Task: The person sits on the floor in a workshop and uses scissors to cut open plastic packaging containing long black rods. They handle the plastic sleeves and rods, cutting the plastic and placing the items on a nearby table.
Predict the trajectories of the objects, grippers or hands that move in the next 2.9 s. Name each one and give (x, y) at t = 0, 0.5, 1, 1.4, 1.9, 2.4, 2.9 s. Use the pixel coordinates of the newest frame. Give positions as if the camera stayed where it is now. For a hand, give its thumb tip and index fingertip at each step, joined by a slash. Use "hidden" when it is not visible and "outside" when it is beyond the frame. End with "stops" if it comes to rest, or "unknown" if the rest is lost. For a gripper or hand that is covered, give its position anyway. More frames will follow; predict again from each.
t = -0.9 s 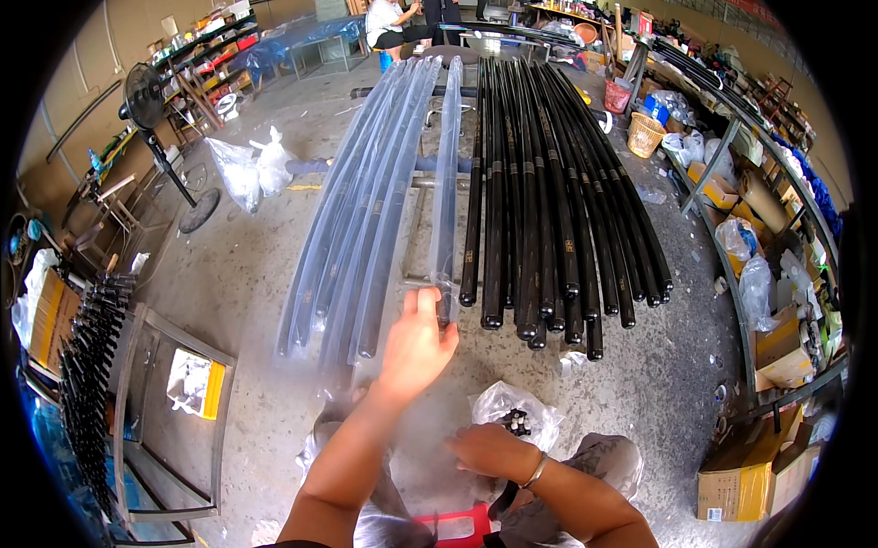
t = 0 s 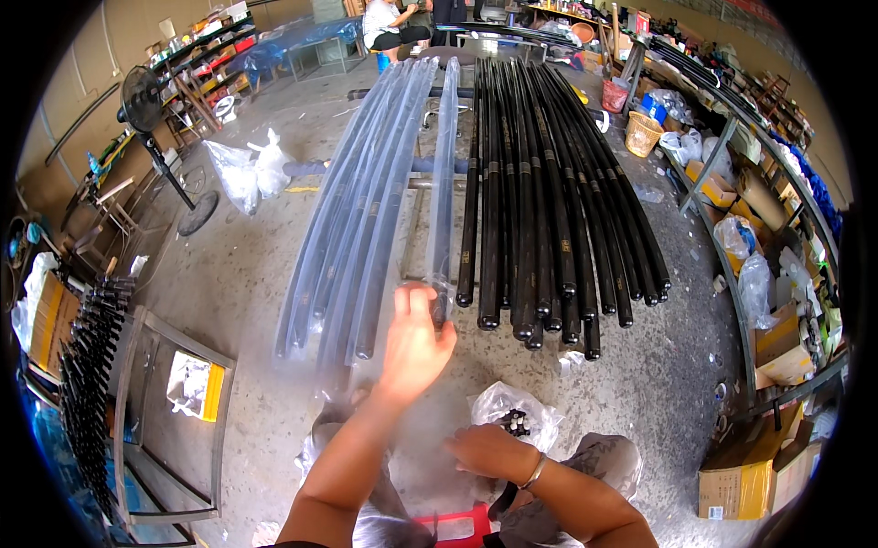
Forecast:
long black rod in clear plastic sleeve: (443, 185) (445, 178) (448, 170) (448, 175) (443, 170) (444, 175) (452, 167)
left hand: (445, 325)/(430, 297) (440, 316)/(433, 288) (435, 298)/(427, 308) (419, 292)/(429, 303) (415, 289)/(421, 298) (434, 294)/(433, 302) (443, 298)/(445, 309)
right hand: (461, 468)/(453, 449) (458, 467)/(450, 450) (463, 464)/(457, 449) (462, 465)/(456, 450) (456, 466)/(450, 448) (457, 469)/(451, 450) (451, 440)/(445, 420)

